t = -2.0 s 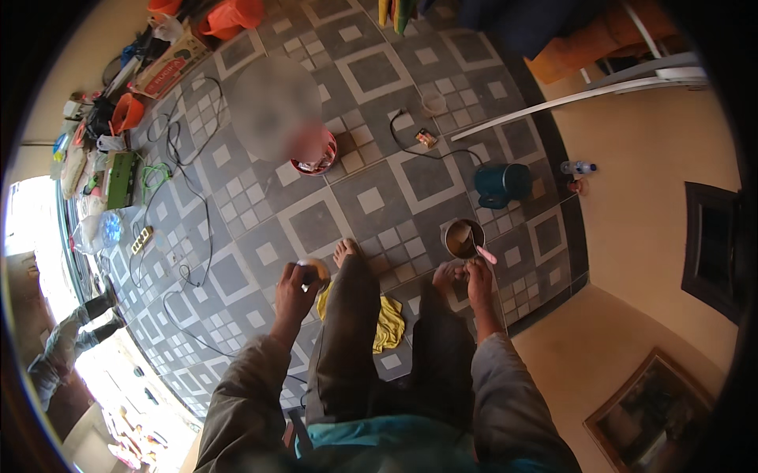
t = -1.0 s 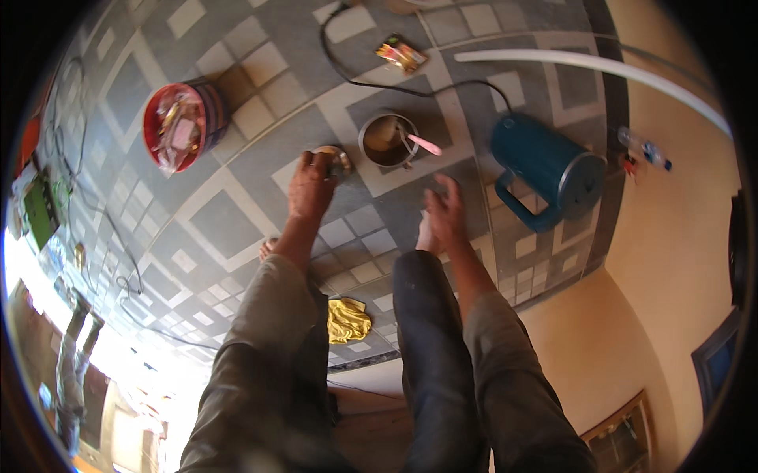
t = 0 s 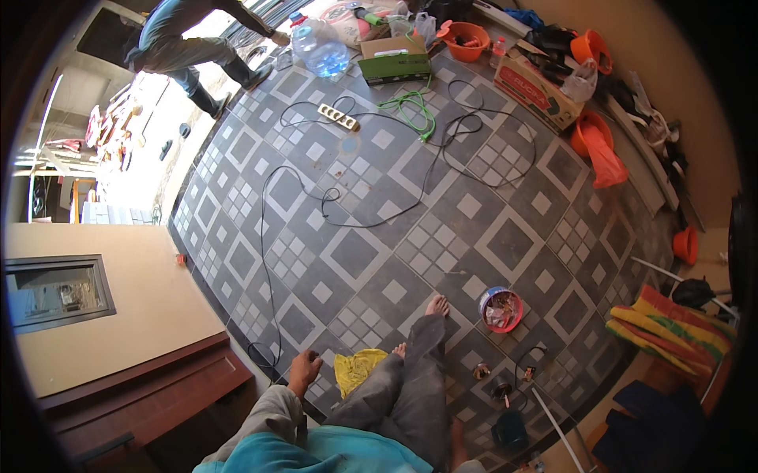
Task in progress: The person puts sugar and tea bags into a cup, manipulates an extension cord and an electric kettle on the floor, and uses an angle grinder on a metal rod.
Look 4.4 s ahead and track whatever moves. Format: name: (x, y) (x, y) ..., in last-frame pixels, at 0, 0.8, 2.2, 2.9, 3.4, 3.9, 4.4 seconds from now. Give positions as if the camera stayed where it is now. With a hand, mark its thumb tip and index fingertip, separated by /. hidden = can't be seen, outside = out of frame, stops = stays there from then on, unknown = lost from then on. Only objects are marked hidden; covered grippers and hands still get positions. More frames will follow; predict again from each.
cream power strip with cord: (339, 117) (339, 117) (354, 351) (428, 387) (440, 374) (447, 379) (485, 398)
teal electric kettle: (510, 429) (510, 429) (510, 429) (510, 429) (509, 435) (505, 443) (461, 425)
left hand: (319, 363)/(315, 358) (269, 316)/(272, 317) (310, 350)/(328, 333) (420, 386)/(438, 382) (439, 373)/(454, 370) (438, 376)/(455, 369) (448, 444)/(465, 425)
right hand: (448, 422)/(446, 421) (405, 218)/(417, 208) (340, 404)/(358, 408) outside (502, 439)/(499, 440) (487, 454)/(487, 455) (444, 455)/(453, 452)

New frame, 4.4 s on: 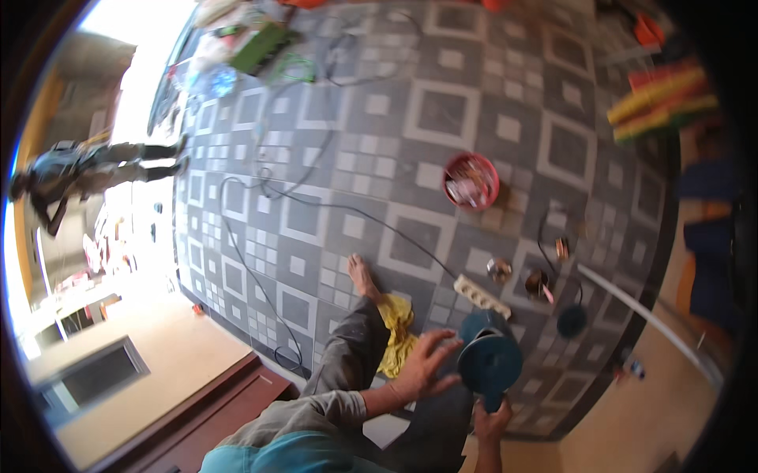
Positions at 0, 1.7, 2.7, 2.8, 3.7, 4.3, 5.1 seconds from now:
teal electric kettle: (489, 352) (172, 124) (214, 139) (213, 139) (201, 136) stops
blue jug cap: (177, 76) (177, 76) (177, 76) (177, 76) (177, 76) (178, 71) (213, 50)
left hand: (459, 382)/(466, 345) (125, 121)/(118, 117) (184, 134)/(181, 132) (184, 135)/(181, 132) (186, 136)/(183, 133) (184, 81)/(180, 84) (190, 71)/(185, 77)
right hand: (480, 400)/(491, 392) (156, 127)/(162, 119) (210, 141)/(213, 134) (209, 145)/(211, 138) (217, 102)/(227, 97) (185, 71)/(186, 63) (218, 52)/(221, 46)

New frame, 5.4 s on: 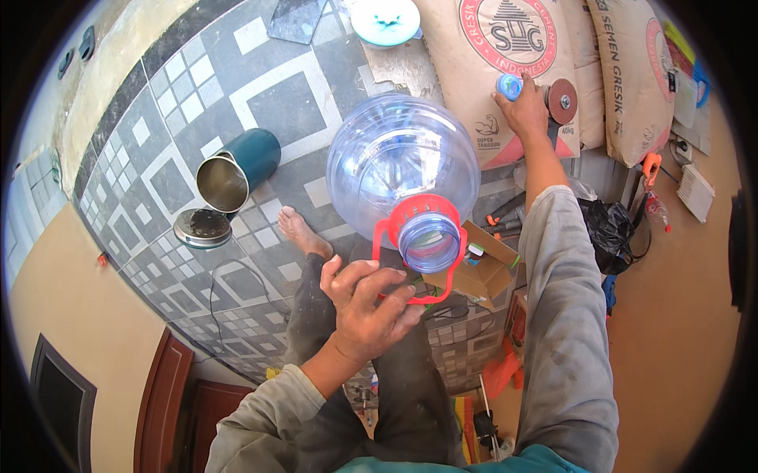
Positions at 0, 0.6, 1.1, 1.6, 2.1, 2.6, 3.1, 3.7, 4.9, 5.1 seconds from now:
large clear water jug with red handle: (403, 175) (367, 179) (346, 176) (381, 195) (388, 193) (386, 200) (390, 207) (392, 214) stops
left hand: (413, 306)/(407, 294) (338, 312)/(325, 309) (283, 278)/(270, 281) (292, 243)/(274, 255) (276, 216)/(269, 230) (269, 215)/(264, 226) (273, 211)/(272, 222) (274, 217)/(272, 226) (280, 220)/(278, 229) (282, 222)/(278, 231)
right hand: (500, 92)/(526, 76) (458, 165)/(442, 168) (452, 140)/(437, 137) (497, 184)/(481, 180) (501, 197)/(496, 191) (509, 226)/(505, 218) (521, 243)/(516, 231) (524, 259)/(519, 256) (519, 260)/(516, 253) (518, 256)/(513, 245)

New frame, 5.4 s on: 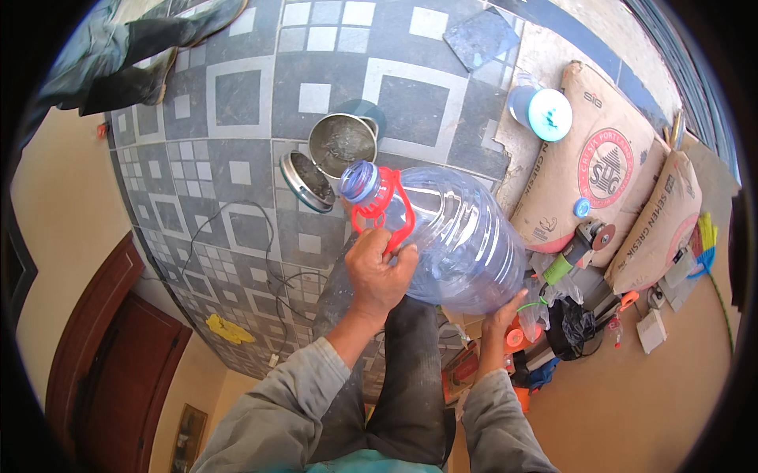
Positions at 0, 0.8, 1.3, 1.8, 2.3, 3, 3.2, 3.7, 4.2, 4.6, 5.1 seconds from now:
teal electric kettle: (346, 140) (346, 140) (346, 140) (346, 140) (346, 140) (350, 142) (352, 141) (325, 198) (301, 348) outside outside
large clear water jug with red handle: (448, 236) (457, 185) (461, 183) (482, 177) (493, 182) (496, 186) (495, 186) (489, 179) (483, 149) stops
blue jug cap: (582, 208) (582, 208) (584, 204) (531, 261) (539, 260) (550, 265) (549, 267) (540, 253) (549, 269) stops
left hand: (407, 246)/(392, 254) (504, 343)/(495, 339) (504, 314)/(513, 298) (472, 308)/(486, 292) (314, 258)/(304, 237) (323, 161)/(334, 161) (329, 165)/(334, 162) (300, 247)/(296, 234) (293, 363)/(284, 353) outside/(318, 468) outside
right hand: (526, 291)/(512, 279) (528, 203)/(526, 201) (578, 204)/(591, 199) (529, 284)/(542, 244) (542, 280)/(543, 245) (540, 292)/(567, 254) (537, 283)/(568, 252) (527, 273)/(568, 235) outside outside outside

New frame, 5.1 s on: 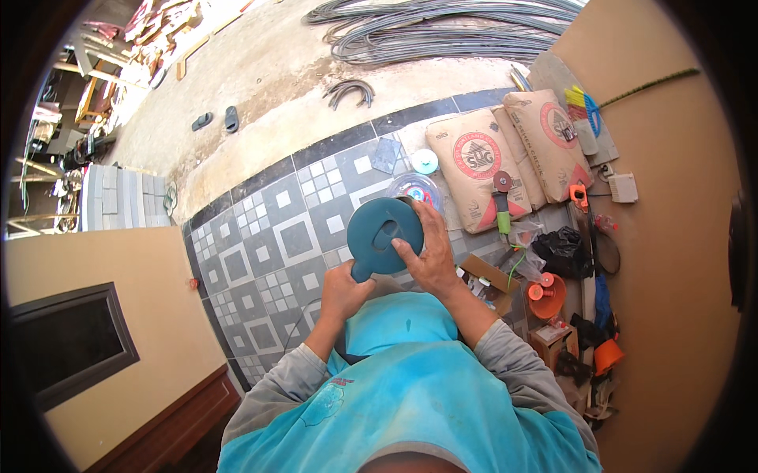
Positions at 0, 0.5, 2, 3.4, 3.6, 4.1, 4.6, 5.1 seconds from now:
teal electric kettle: (385, 235) (357, 275) outside outside outside outside outside outside
left hand: (372, 280)/(363, 272) (317, 292)/(318, 280) outside/(360, 469) outside outside outside outside outside
right hand: (401, 239)/(415, 203) (382, 284)/(395, 271) outside outside outside outside outside outside

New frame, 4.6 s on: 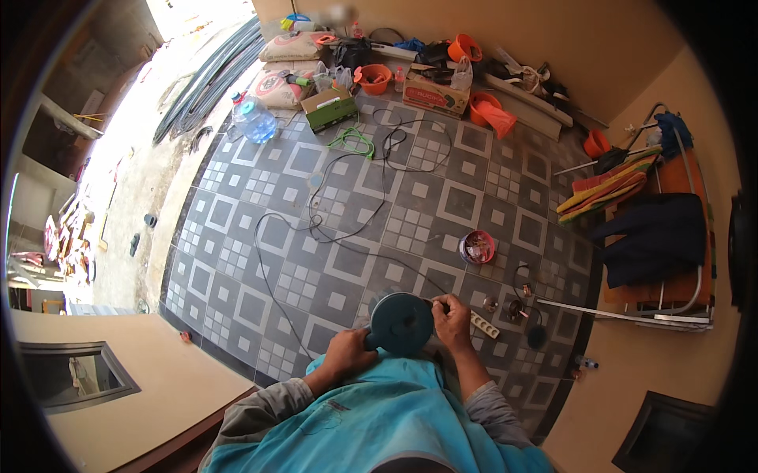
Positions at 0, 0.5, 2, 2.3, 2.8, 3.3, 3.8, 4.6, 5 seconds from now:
teal electric kettle: (400, 322) (367, 302) (499, 355) (531, 360) (546, 347) (544, 346) stops
black kettle power cord with plug: (516, 291) (516, 291) (516, 291) (516, 291) (516, 291) (516, 291) (516, 291) (532, 276) (528, 353)
left hand: (373, 354)/(369, 343) (341, 333)/(337, 323) (488, 369)/(488, 360) (517, 380)/(518, 369) (542, 366)/(540, 359) (542, 364)/(539, 358) (531, 362)/(527, 352) (476, 355)/(473, 353) (523, 333)/(526, 335)
right hand: (435, 303)/(434, 304) (401, 280)/(398, 281) (525, 370)/(518, 370) (551, 377)/(544, 376) (567, 354)/(561, 358) (565, 350)/(560, 352) (557, 337)/(557, 335) (536, 281)/(536, 281) (528, 351)/(527, 350)

